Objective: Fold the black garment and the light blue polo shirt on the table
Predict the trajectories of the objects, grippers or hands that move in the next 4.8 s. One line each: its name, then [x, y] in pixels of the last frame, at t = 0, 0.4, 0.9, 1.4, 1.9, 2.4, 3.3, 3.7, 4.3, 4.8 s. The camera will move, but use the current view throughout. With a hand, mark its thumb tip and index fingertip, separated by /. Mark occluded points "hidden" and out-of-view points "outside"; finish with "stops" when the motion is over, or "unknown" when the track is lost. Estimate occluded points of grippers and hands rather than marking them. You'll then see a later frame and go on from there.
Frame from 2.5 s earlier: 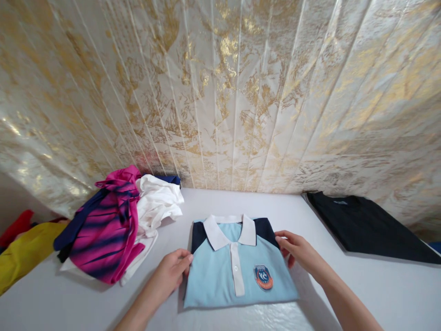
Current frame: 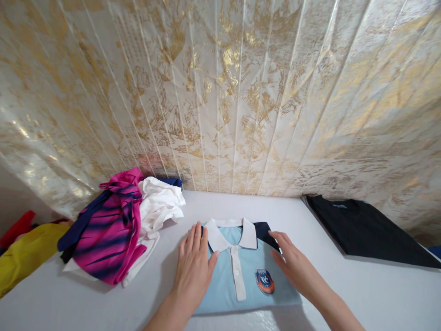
light blue polo shirt: [239, 268] [239, 268] [238, 268] [234, 268] [234, 266] [228, 272] [236, 263] stops
left hand: [213, 252]/[207, 231] [201, 235]/[199, 224] [196, 229]/[199, 227] [191, 232]/[192, 225] [199, 233]/[198, 221] [191, 237]/[195, 223] [214, 242]/[215, 224] [224, 240]/[221, 221] [222, 245]/[223, 228] [210, 238]/[205, 222]
right hand: [277, 254]/[268, 239] [275, 231]/[271, 223] [246, 228]/[236, 219] [198, 228]/[199, 226] [199, 223]/[199, 221] [201, 222]/[197, 222] [247, 245]/[252, 227] [246, 244]/[253, 226] [241, 248]/[243, 226] [208, 220]/[208, 218]

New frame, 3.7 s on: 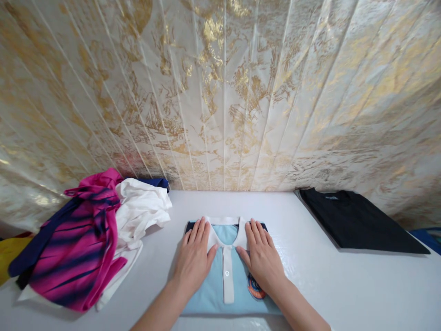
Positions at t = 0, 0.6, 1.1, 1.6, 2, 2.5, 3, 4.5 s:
left hand: [214, 243]/[211, 223] [212, 251]/[213, 231] [200, 243]/[194, 226] [199, 242]/[194, 227] [193, 231]/[196, 230] [176, 216]/[177, 221] [133, 232]/[138, 207] outside/[272, 281]
right hand: [239, 246]/[246, 225] [232, 252]/[235, 228] [197, 223]/[197, 220] [204, 216]/[203, 218] [205, 215]/[203, 218] [205, 215]/[201, 215] [274, 218]/[270, 213] [261, 228]/[253, 219]

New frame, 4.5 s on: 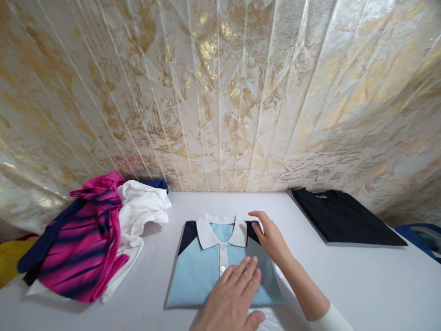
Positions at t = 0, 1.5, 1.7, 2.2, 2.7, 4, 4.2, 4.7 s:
left hand: [263, 319]/[263, 271] [172, 294]/[169, 297] [173, 292]/[174, 290] [170, 290]/[173, 278] [169, 278]/[177, 266] [230, 271]/[232, 242] [217, 250]/[212, 226] [213, 247]/[211, 226]

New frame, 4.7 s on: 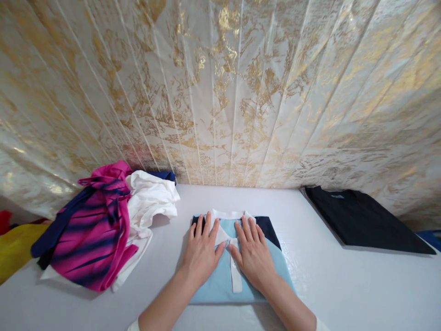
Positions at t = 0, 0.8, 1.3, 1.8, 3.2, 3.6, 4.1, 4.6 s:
left hand: [222, 242]/[220, 221] [225, 235]/[222, 217] [213, 231]/[213, 215] [211, 213]/[212, 213] [280, 297]/[285, 282] [282, 296]/[285, 282] [283, 303]/[288, 290] [288, 310]/[294, 299]
right hand: [229, 246]/[236, 224] [248, 238]/[257, 219] [254, 230]/[256, 216] [251, 216]/[251, 217] [261, 215]/[260, 220] [270, 213]/[266, 214] [270, 221]/[268, 218] [268, 222]/[265, 221]

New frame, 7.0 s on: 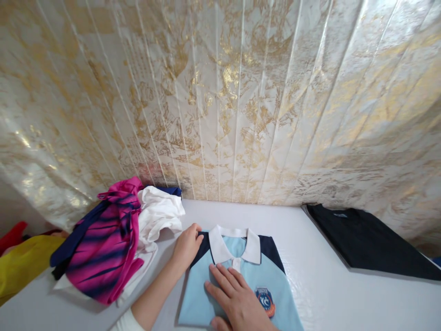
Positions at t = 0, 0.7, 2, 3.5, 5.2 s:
light blue polo shirt: [238, 271] [238, 271] [238, 271] [257, 301] [375, 237]
left hand: [199, 234]/[201, 232] [200, 234]/[204, 235] [219, 262]/[216, 239] [219, 286]/[224, 259] [356, 261]/[343, 239]

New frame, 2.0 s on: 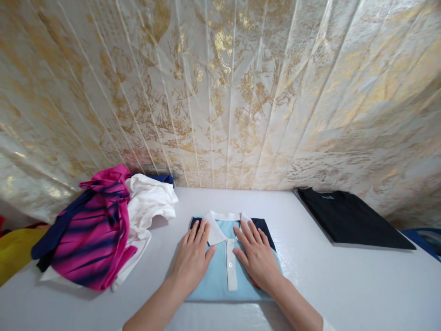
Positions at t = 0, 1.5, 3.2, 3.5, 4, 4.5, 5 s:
light blue polo shirt: [232, 260] [252, 281] [360, 216] stops
left hand: [214, 247]/[211, 225] [214, 269]/[219, 244] [341, 238]/[330, 219] [335, 244]/[332, 230] [339, 241]/[338, 241] [354, 254]/[346, 236] [360, 266]/[348, 242]
right hand: [236, 249]/[236, 229] [281, 264]/[278, 246] unknown

